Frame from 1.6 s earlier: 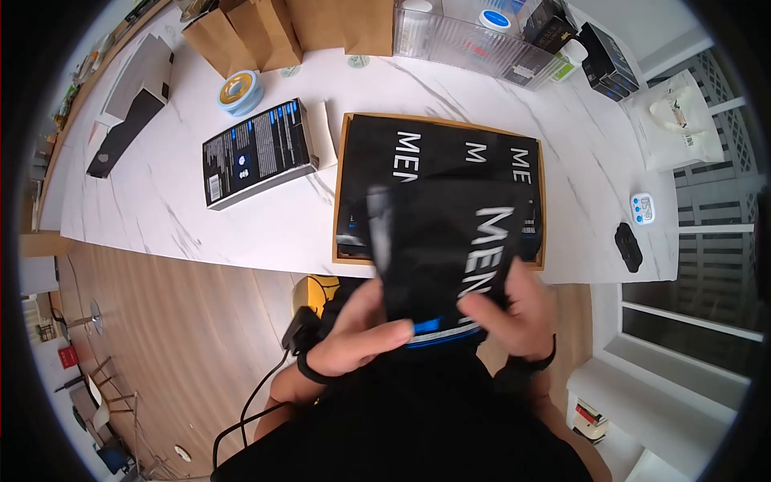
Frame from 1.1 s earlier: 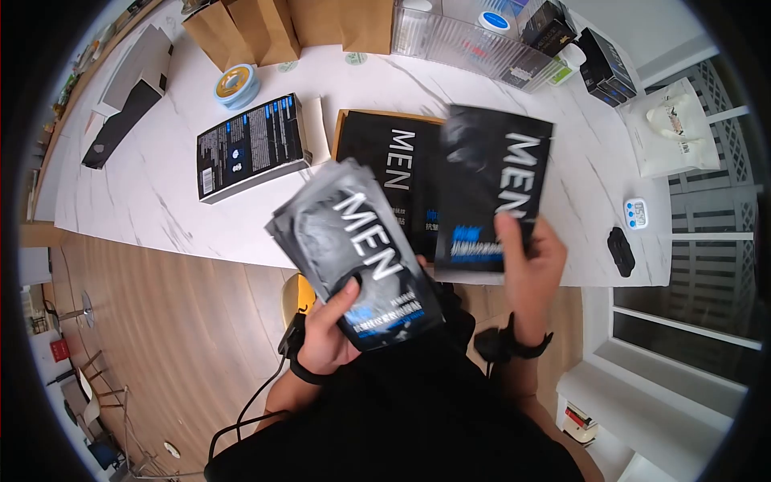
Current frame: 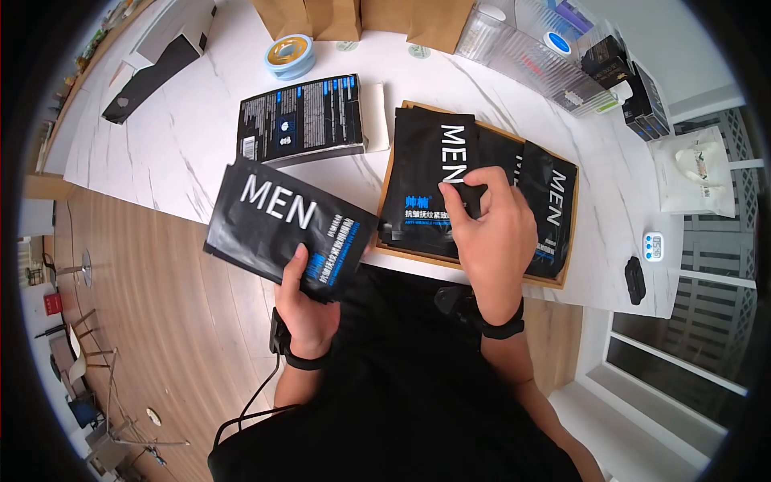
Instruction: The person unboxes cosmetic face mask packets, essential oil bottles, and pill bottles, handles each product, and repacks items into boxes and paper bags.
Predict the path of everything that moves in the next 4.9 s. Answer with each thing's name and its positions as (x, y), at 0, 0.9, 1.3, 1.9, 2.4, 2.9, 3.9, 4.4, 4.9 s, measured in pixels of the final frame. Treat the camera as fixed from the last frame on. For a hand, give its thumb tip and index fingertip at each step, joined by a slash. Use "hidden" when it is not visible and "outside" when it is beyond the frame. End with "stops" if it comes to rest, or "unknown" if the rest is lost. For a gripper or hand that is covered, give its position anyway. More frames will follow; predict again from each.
stack of black MEN mask packets: (289, 231) (327, 222) (360, 215) (379, 222) (287, 237) (307, 220) (462, 189) (490, 192) (488, 192)
black MEN mask packet: (434, 171) (414, 161) hidden hidden hidden hidden hidden hidden hidden
black MEN mask packet: hidden (472, 182) (488, 171) (488, 171) (488, 171) (488, 171) hidden hidden hidden
black MEN mask packet: hidden hidden (455, 239) (543, 209) (545, 205) (545, 205) hidden hidden hidden
black MEN mask packet: hidden hidden hidden hidden (440, 175) (424, 154) hidden hidden hidden
black MEN mask packet: hidden hidden hidden hidden hidden (386, 228) (543, 208) stops
left hand: (293, 250)/(310, 225) (324, 254)/(326, 225) (416, 287)/(405, 243) (387, 272)/(369, 234) (301, 260)/(318, 223) (392, 280)/(382, 244) (394, 211)/(376, 175) (426, 203)/(394, 143) (400, 202)/(380, 150)
right hand: (451, 190)/(475, 178) (500, 211)/(522, 231) (492, 265)/(509, 270) (553, 220)/(576, 245) (456, 202)/(483, 238) (436, 258)/(468, 264) (563, 227)/(574, 216) (556, 232)/(577, 213) (561, 232)/(581, 210)

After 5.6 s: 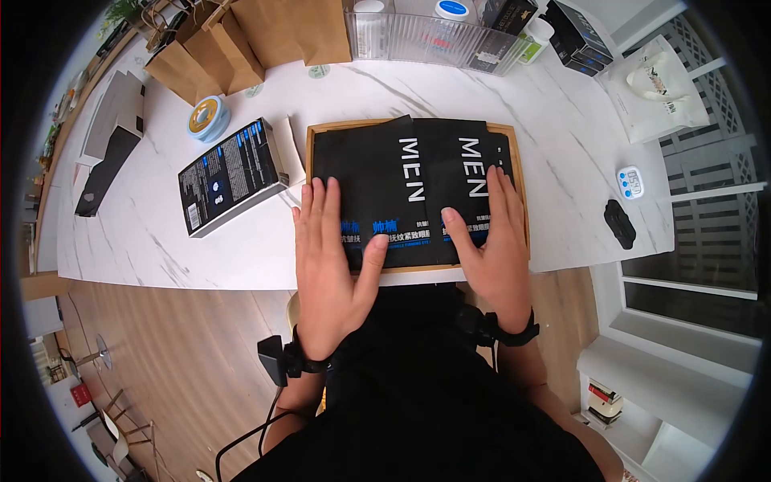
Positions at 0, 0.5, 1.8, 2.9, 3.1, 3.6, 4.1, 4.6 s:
stack of black MEN mask packets: (410, 190) (410, 194) (416, 190) (408, 184) (422, 180) (408, 173) (423, 200) (431, 196)
left hand: (375, 236)/(330, 183) (411, 247)/(360, 181) (416, 235)/(348, 174) (419, 220)/(349, 167) (415, 225)/(352, 164) (405, 236)/(300, 171) (400, 245)/(363, 163) (442, 269)/(363, 158)
right hand: (448, 212)/(498, 171) (441, 214)/(492, 171) (462, 202)/(500, 171) (462, 184)/(460, 169) (469, 167)/(452, 174) (432, 209)/(421, 174) (423, 242)/(432, 186) (421, 252)/(427, 200)

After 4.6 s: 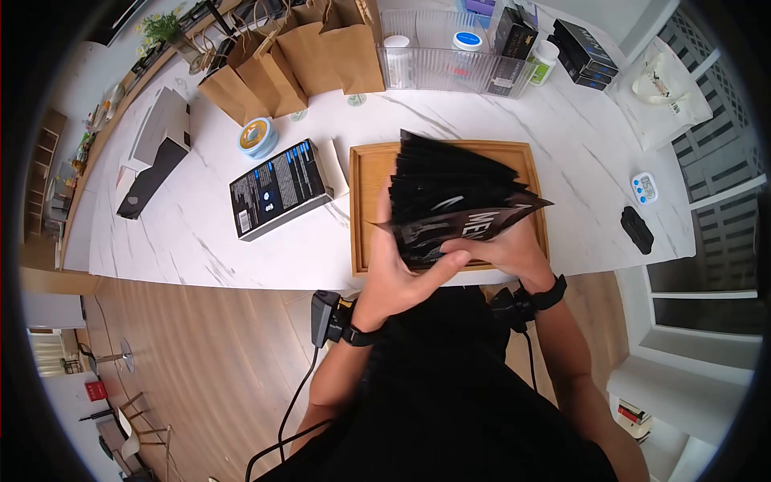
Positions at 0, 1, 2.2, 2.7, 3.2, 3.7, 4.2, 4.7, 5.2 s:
stack of black MEN mask packets: (455, 199) (455, 202) (455, 201) (456, 202) (439, 210) (456, 211) (463, 223) (472, 229) (480, 234)
left hand: (466, 259)/(399, 170) (458, 246)/(434, 184) (462, 261)/(432, 187) (457, 261)/(429, 184) (458, 260)/(430, 183) (458, 264)/(433, 190) (463, 269)/(430, 192) (464, 269)/(426, 181) (495, 275)/(440, 197)
right hand: (448, 249)/(453, 205) (459, 239)/(458, 186) (510, 224)/(510, 199) (500, 199)/(503, 185) (449, 292)/(451, 163) (623, 221)/(566, 115) (558, 280)/(514, 181) (455, 268)/(474, 202) (461, 270)/(465, 222)

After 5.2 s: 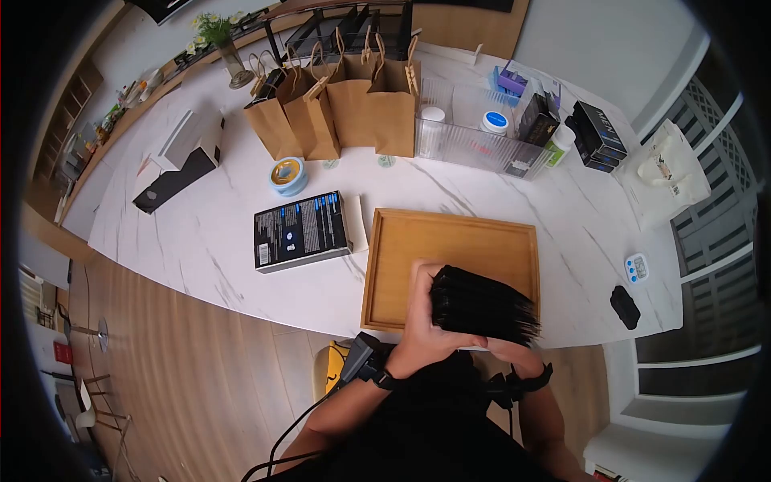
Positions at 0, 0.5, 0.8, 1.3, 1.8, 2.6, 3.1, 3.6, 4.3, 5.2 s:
stack of black MEN mask packets: (482, 306) (494, 298) (463, 282) (398, 286) (388, 291) (397, 301) (398, 299) (425, 304) (404, 308) (401, 309)
black MEN mask packet: hidden hidden hidden hidden (467, 262) (554, 250) (481, 288) (582, 225) stops
black MEN mask packet: hidden hidden hidden hidden hidden hidden hidden hidden (494, 290) (515, 263)
left hand: (490, 343)/(452, 270) (487, 352)/(452, 265) (440, 382)/(448, 299) (393, 340)/(404, 303) (391, 337)/(408, 301) (403, 347)/(396, 313) (412, 350)/(409, 311) (425, 347)/(416, 303) (420, 344)/(414, 307) (396, 333)/(393, 303)
right hand: (459, 335)/(469, 293) (460, 338)/(461, 295) (449, 339)/(447, 291) (398, 324)/(433, 251) (438, 293)/(448, 268) (561, 256)/(562, 238) (501, 311)/(506, 321) (594, 238)/(609, 234) (503, 310)/(503, 314) (535, 271)/(551, 250)

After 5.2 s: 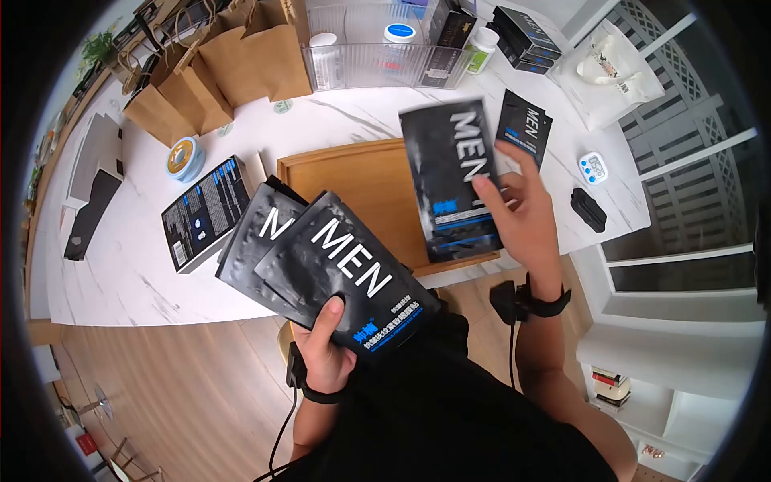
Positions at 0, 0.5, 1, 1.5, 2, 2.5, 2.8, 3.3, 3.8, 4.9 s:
stack of black MEN mask packets: (328, 268) (291, 267) (246, 275) (216, 308) (221, 318) (185, 369) (174, 389) (191, 365) (230, 328) (265, 299)
black MEN mask packet: (451, 181) (437, 191) stops
black MEN mask packet: hidden (379, 265) (343, 287) (357, 193) stops
black MEN mask packet: hidden hidden hidden hidden hidden (248, 262) (187, 233) (142, 234) stops
black MEN mask packet: hidden hidden hidden hidden hidden (230, 315) (195, 304) (149, 279) stops
left hand: (329, 299)/(320, 262) (334, 312)/(332, 269) (319, 325)/(304, 285) (234, 334)/(226, 294) (258, 349)/(240, 313) (222, 382)/(203, 353) (199, 395)/(182, 368) (220, 376)/(198, 352) (257, 351)/(241, 315) (289, 337)/(274, 297)
right hand: (477, 186)/(492, 158) (404, 269)/(429, 275) (344, 310)/(346, 279) (354, 203)/(365, 156) (266, 311)/(271, 285) (223, 360)/(218, 333) (170, 336)/(173, 320) (189, 322)/(188, 286) (328, 229)/(305, 205) (554, 161)/(581, 153)

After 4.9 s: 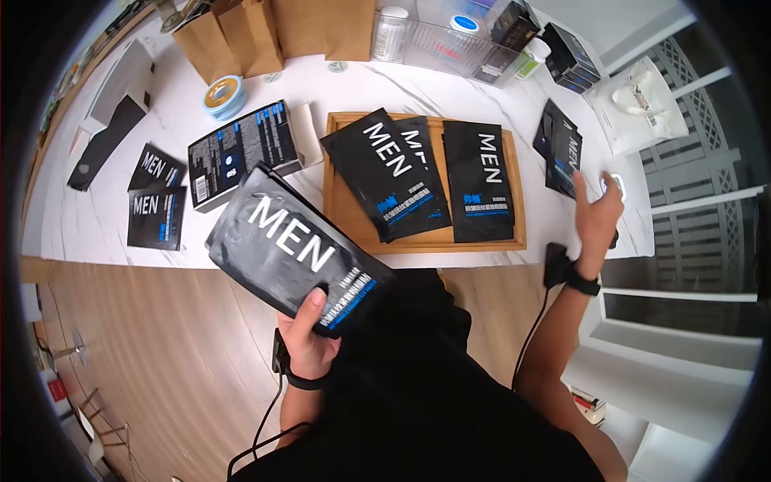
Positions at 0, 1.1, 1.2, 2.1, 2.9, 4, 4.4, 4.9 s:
stack of black MEN mask packets: (295, 247) (332, 226) (337, 222) (296, 256) (263, 261) (156, 320) (186, 302) (199, 284)
black MEN mask packet: hidden (399, 203) (441, 181) (425, 174) (440, 179) (409, 222) stops
black MEN mask packet: hidden hidden hidden hidden hidden (122, 228) (129, 201) (129, 201)
left hand: (316, 292)/(304, 248) (367, 268)/(357, 231) (365, 270)/(355, 229) (318, 293)/(305, 253) (273, 291)/(269, 259) (168, 345)/(165, 304) (203, 319)/(194, 293) (229, 311)/(212, 278)
right hand: (584, 172)/(610, 169) (445, 220)/(459, 222) (484, 201)/(486, 204) (472, 178)/(480, 146) (433, 167)/(463, 141) (143, 204)/(146, 188) (179, 270)/(186, 235) (252, 234)/(230, 222)

